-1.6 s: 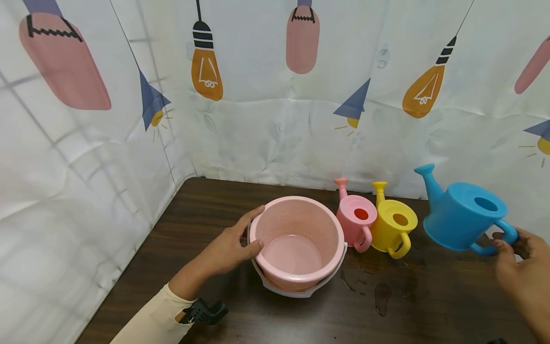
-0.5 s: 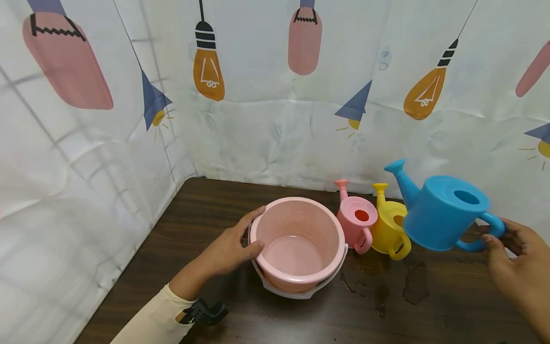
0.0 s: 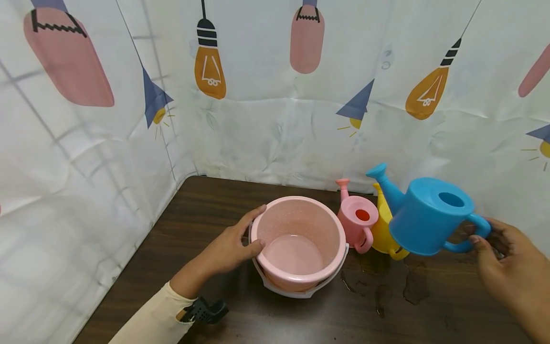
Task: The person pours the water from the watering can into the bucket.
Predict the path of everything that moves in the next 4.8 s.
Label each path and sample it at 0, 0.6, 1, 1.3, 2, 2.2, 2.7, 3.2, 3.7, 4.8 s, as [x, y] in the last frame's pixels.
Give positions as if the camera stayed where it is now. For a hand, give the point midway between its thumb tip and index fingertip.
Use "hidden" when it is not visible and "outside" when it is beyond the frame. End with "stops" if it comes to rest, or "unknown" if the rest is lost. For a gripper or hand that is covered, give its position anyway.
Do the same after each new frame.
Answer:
blue watering can: [430, 217] [414, 219] [408, 220] [403, 222] [393, 228] [390, 230] [383, 231] [380, 231] [374, 231] [370, 228]
right hand: [481, 226] [464, 227] [454, 227] [449, 227] [435, 229] [432, 230] [424, 229] [417, 225] [410, 222] [400, 215]

